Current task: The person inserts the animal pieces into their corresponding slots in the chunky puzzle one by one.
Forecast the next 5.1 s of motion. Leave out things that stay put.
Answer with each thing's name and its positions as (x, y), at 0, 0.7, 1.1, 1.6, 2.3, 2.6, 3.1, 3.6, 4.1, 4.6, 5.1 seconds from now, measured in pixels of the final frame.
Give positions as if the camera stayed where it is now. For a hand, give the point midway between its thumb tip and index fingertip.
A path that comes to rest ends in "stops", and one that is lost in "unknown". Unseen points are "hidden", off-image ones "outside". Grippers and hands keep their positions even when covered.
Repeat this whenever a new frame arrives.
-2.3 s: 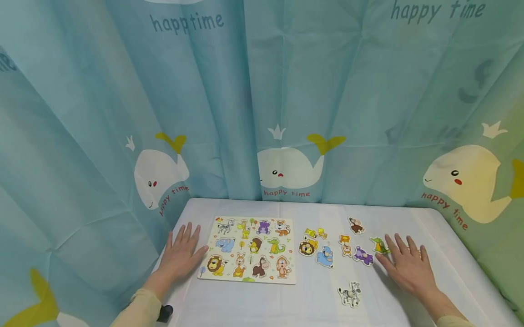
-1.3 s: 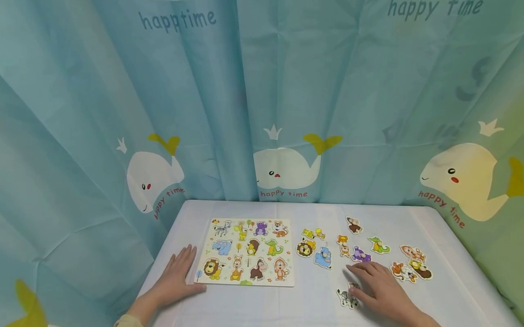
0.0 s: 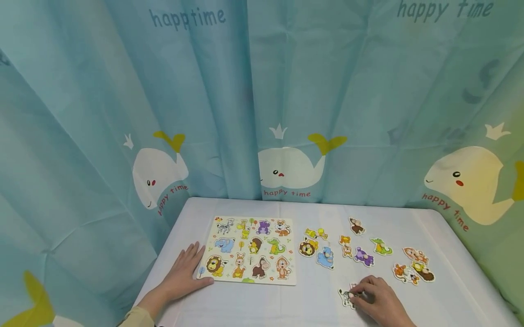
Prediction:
zebra puzzle piece: (349, 296) (349, 297) (348, 297) (348, 297) (342, 286) (328, 263) (295, 241) (270, 230) (254, 227) (247, 226) (240, 225)
right hand: (350, 300) (351, 301) (350, 300) (349, 299) (345, 289) (330, 266) (296, 241) (271, 231) (256, 228) (249, 227) (242, 226)

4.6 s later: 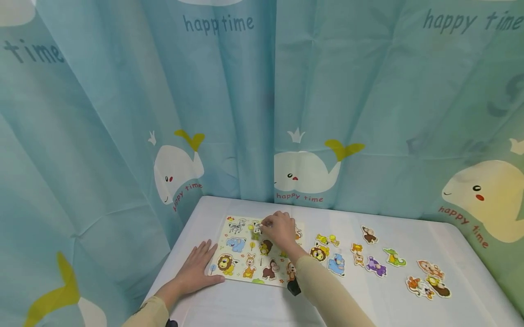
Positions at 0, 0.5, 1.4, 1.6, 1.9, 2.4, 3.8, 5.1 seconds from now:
zebra puzzle piece: (260, 227) (252, 226) (237, 228) stops
right hand: (261, 228) (253, 227) (240, 228) (238, 228) (236, 228) (236, 228) (271, 215) (330, 242)

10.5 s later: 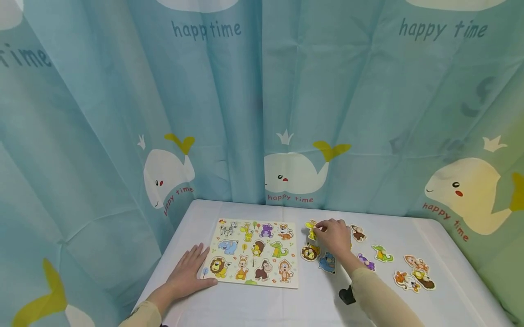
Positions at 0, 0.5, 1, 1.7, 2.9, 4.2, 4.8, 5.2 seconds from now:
yellow giraffe puzzle piece: (313, 230) (293, 229) (278, 230) (262, 230) (250, 232) stops
right hand: (316, 230) (296, 229) (280, 230) (264, 230) (254, 232) (249, 232) stops

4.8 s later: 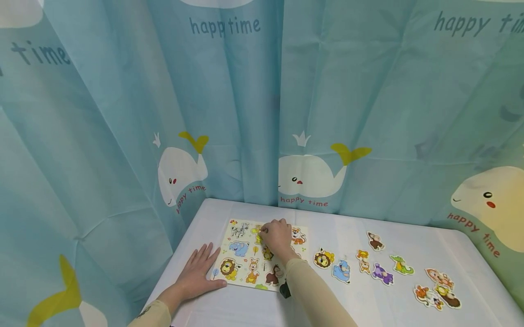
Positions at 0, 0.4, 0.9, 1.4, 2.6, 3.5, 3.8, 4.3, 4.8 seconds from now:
right hand: (260, 234) (260, 234) (260, 234) (269, 227) (292, 227) (326, 233) (340, 238) (352, 248) (379, 258)

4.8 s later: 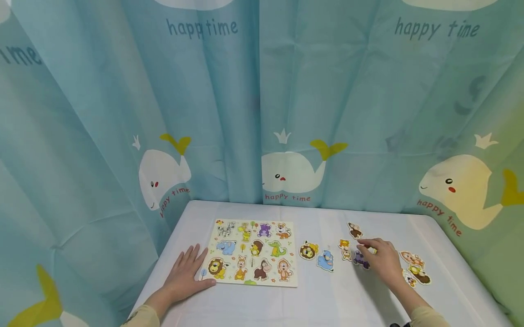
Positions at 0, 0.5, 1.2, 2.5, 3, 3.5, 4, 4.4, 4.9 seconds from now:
right hand: (359, 246) (366, 258) (366, 264) (366, 264) (366, 263) (367, 264) (367, 264) (366, 263) (363, 256)

